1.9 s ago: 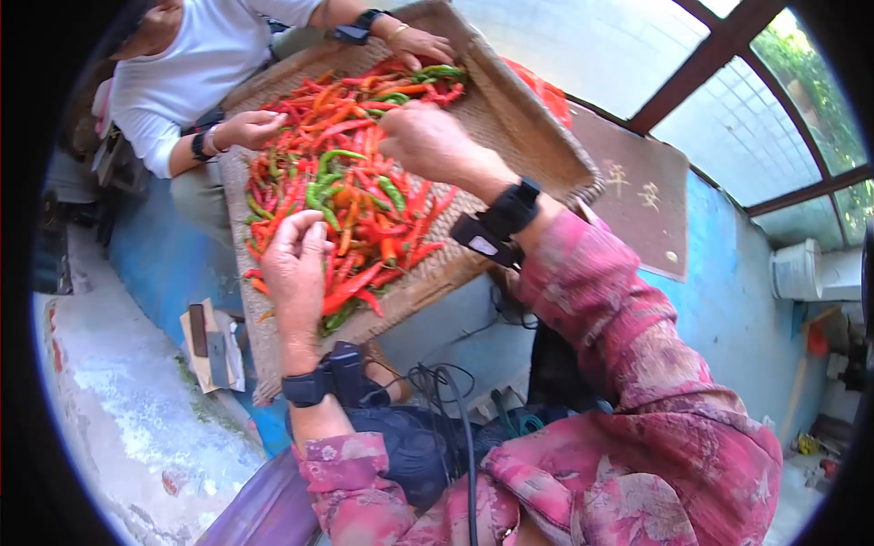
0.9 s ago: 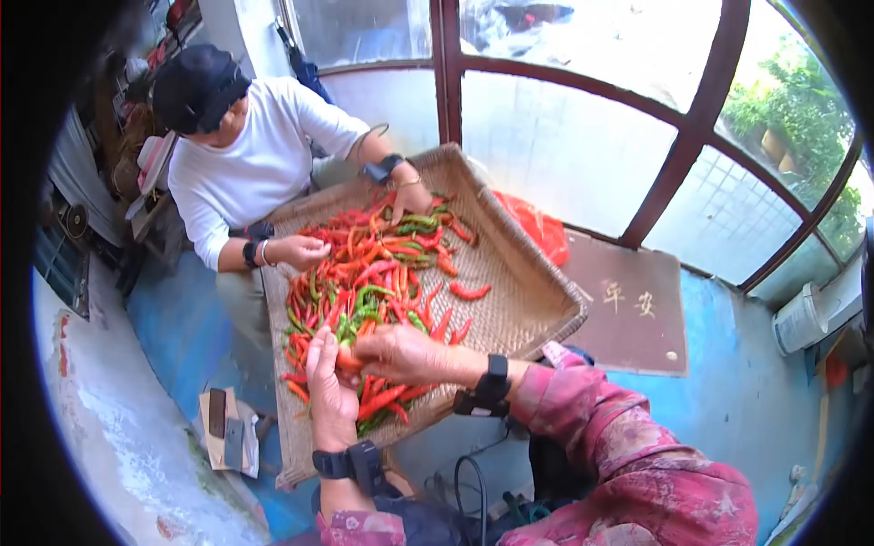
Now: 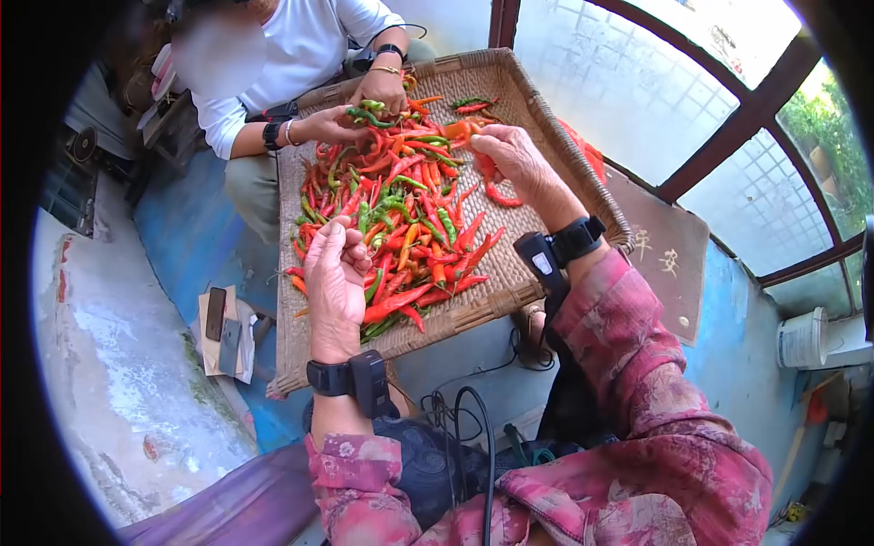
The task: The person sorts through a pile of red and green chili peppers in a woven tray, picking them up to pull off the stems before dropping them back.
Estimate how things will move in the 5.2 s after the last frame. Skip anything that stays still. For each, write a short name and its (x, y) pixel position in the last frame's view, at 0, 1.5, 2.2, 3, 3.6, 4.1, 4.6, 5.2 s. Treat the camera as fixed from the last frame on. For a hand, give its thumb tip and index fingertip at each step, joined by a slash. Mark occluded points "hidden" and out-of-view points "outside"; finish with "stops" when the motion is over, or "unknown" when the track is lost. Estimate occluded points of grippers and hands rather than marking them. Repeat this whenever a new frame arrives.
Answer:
orange-red chili: (459, 131) (524, 155) hidden hidden hidden hidden hidden hidden
green chili: hidden (417, 218) (467, 133) (487, 180) (501, 216) stops
red chili: hidden (399, 190) (369, 192) hidden hidden hidden hidden hidden
bunch of red chilies: hidden hidden hidden hidden (456, 204) (330, 171) (316, 254) (327, 229)
left hand: (336, 224)/(343, 220) (412, 234)/(413, 224) (381, 222)/(401, 236) (497, 270)/(489, 223) (458, 245)/(458, 221) (345, 184)/(331, 178) (321, 227)/(314, 236) (320, 199)/(321, 203)
right hand: (471, 144)/(475, 158) (397, 228)/(406, 214) (496, 118)/(487, 133) (515, 114)/(520, 108) (572, 108)/(559, 111) (560, 155)/(551, 158) (487, 264)/(478, 269) (363, 269)/(363, 242)

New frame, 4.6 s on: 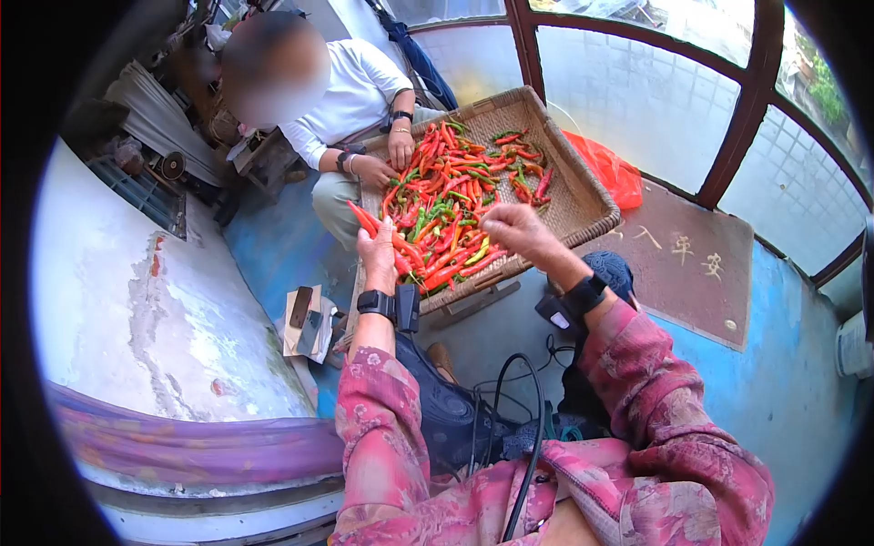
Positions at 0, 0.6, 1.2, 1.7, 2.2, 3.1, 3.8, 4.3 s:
bunch of red chilies: (382, 235) (390, 218) (410, 211) (411, 221) (397, 235) (421, 243) (387, 240) (424, 219)
long red chili: hidden hidden hidden hidden (422, 236) (496, 165) (504, 181) (504, 181)
slender red chili: hidden hidden hidden hidden hidden hidden (422, 203) (509, 208)
left hand: (386, 216)/(382, 223) (387, 200)/(388, 205) (419, 202)/(419, 201) (403, 201)/(414, 205) (377, 204)/(387, 211) (418, 203)/(429, 211) (362, 212)/(375, 211) (409, 198)/(415, 191)
right hand: (484, 226)/(481, 233) (411, 239)/(413, 224) (417, 199)/(420, 206) (445, 174)/(445, 185) (427, 232)/(432, 229) (473, 148)/(483, 151) (434, 223)/(443, 228) (422, 226)/(430, 227)

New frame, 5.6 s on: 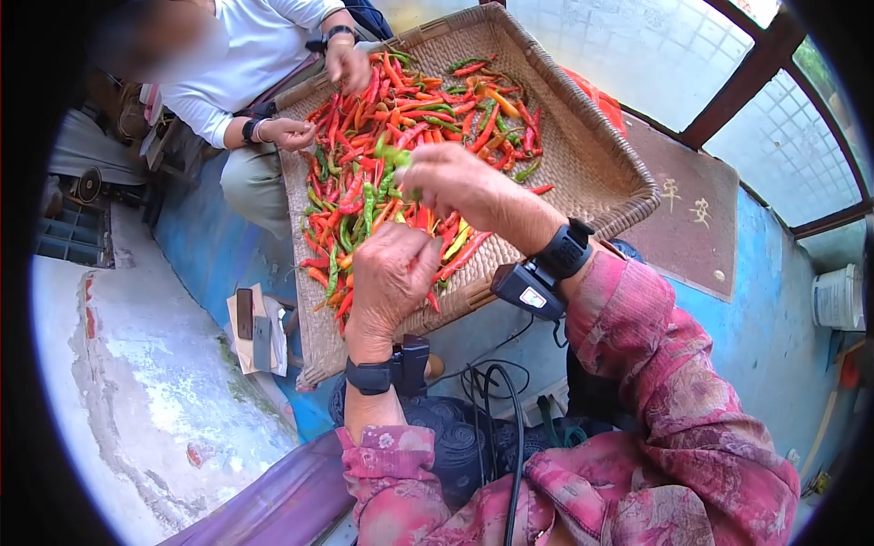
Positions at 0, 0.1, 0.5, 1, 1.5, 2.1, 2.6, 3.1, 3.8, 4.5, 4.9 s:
light green chili: (393, 157) (432, 113) hidden hidden hidden hidden hidden hidden hidden hidden hidden
wrinkled green chili: hidden hidden hidden (385, 183) (468, 107) (564, 148) (564, 148) (564, 148) hidden hidden hidden
red chili: hidden hidden hidden hidden hidden (378, 234) (469, 110) (538, 166) hidden hidden hidden
orange chili: hidden hidden hidden hidden hidden hidden hidden hidden hidden (420, 148) (550, 148)
left hand: (433, 244)/(429, 243) (405, 223)/(401, 216) (411, 225)/(401, 211) (385, 218)/(374, 205) (368, 210)/(360, 203) (330, 204)/(318, 200) (411, 231)/(400, 222) (404, 214)/(397, 214) (396, 232)/(384, 219) (333, 225)/(329, 216) (390, 249)/(379, 240)
right hand: (393, 182)/(404, 193) (426, 134)/(429, 140) (488, 78)/(477, 95) (395, 194)/(404, 176) (470, 88)/(465, 98) (385, 249)/(386, 234) (485, 115)/(492, 105) (412, 225)/(414, 213) (459, 181)/(467, 168) (436, 165)/(455, 160) (452, 177)/(459, 166)

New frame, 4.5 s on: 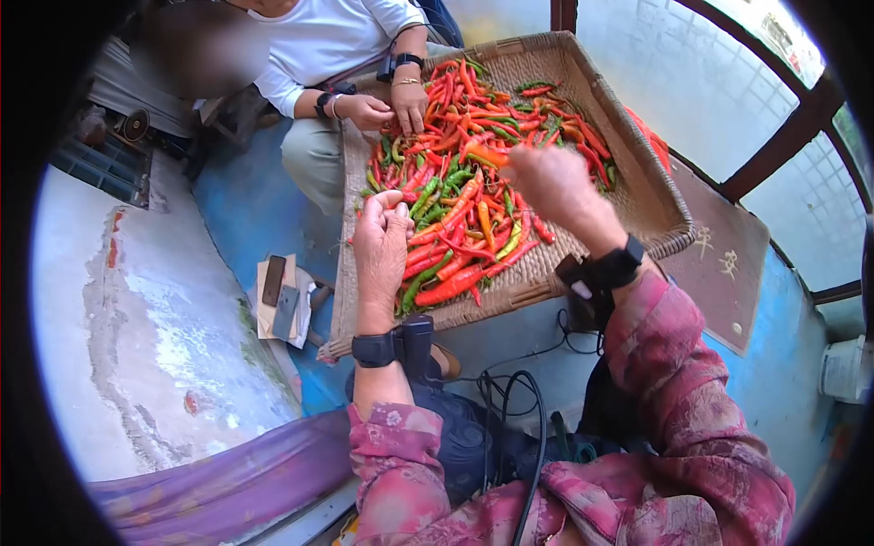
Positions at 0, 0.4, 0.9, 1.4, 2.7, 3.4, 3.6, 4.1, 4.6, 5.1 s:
orange chili: (486, 154) (603, 176) (603, 176) (603, 176) (603, 176) (603, 176) (603, 176) (603, 176) hidden hidden
red chili: hidden hidden (437, 214) (529, 137) hidden hidden hidden hidden hidden hidden
yellow-green chili: (509, 240) (509, 240) (509, 240) (509, 240) hidden (435, 186) (404, 192) (423, 193) (438, 204) (453, 173)
plump red chili: hidden hidden hidden hidden hidden (443, 242) (425, 234) (472, 221) (472, 221) hidden
left hand: (400, 204)/(397, 196) (445, 240)/(435, 230) (420, 216)/(417, 213) (450, 224)/(450, 209) (516, 245)/(524, 208) (432, 206)/(421, 166) (404, 203)/(394, 171) (425, 201)/(409, 181) (438, 223)/(415, 198) (452, 197)/(440, 197)
right hand: (504, 170)/(521, 170) (516, 184)/(523, 176) (445, 222)/(449, 209) (539, 149)/(553, 145) (558, 139)/(565, 141) (498, 196)/(493, 172) (500, 218)/(495, 205) (522, 201)/(521, 200) (529, 202)/(527, 196) (447, 188)/(463, 198)

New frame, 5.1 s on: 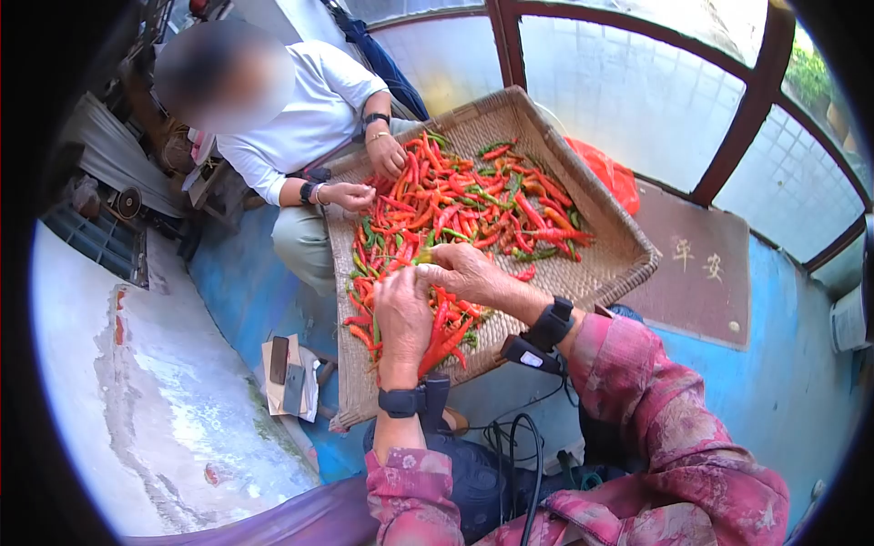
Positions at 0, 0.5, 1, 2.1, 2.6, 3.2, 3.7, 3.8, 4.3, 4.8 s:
yellow-green chili: (422, 257) (491, 218) (544, 219) stops
red chili: hidden hidden hidden (436, 284) (429, 246) hidden hidden hidden hidden hidden
orange chili: hidden hidden hidden (454, 282) (454, 282) (456, 261) (465, 234) (473, 235) hidden hidden
left hand: (427, 276)/(416, 277) (434, 273)/(430, 278) (451, 297)/(451, 289) (440, 293)/(428, 291) (398, 262)/(407, 258) (453, 273)/(443, 261) (467, 257)/(459, 251) (465, 265)/(462, 259) (470, 261)/(460, 246) (491, 269)/(479, 252)
right hand: (420, 270)/(436, 275) (486, 189)/(499, 195) (484, 249)/(492, 238) (478, 285)/(476, 273) (452, 260)/(466, 260) (506, 222)/(511, 220) (446, 245)/(469, 246) (462, 211)/(475, 221) (522, 175)/(535, 170) (526, 173)/(535, 171)

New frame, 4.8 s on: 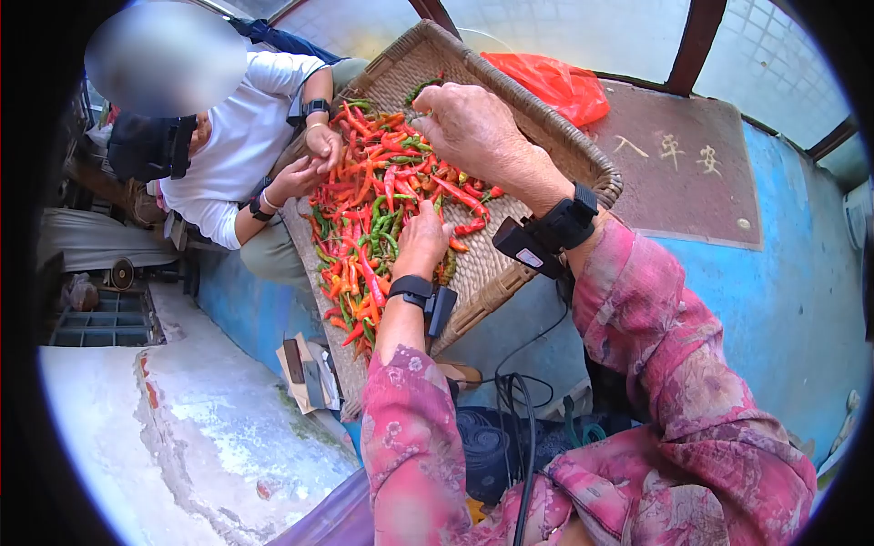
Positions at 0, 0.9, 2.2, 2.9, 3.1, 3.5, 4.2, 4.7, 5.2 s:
orange-red chili: hidden (354, 241) (477, 169) (477, 169) (477, 169) (477, 169) hidden hidden hidden
long green chili: hidden (321, 263) (341, 271) (404, 180) hidden hidden hidden hidden hidden
handful of red-orange chilies: hidden hidden hidden (400, 327) (405, 318) (351, 306) (334, 319) (379, 309) (375, 306)
long orange-red chili: hidden hidden hidden hidden hidden (331, 284) (287, 283) (335, 264) hidden
left hand: (442, 223)/(426, 209) (356, 256)/(354, 255) (338, 262)/(346, 251) (385, 305)/(375, 298) (405, 329)/(394, 313) (351, 292)/(353, 285) (295, 280)/(310, 270) (346, 252)/(351, 247) (310, 262)/(327, 257)
right hand: (418, 122)/(432, 114) (358, 264)/(377, 265) (378, 234)/(388, 215) (443, 176)/(445, 169) (425, 198)/(430, 187) (398, 241)/(402, 230) (420, 200)/(436, 191) (374, 271)/(385, 259) (390, 275)/(399, 258)

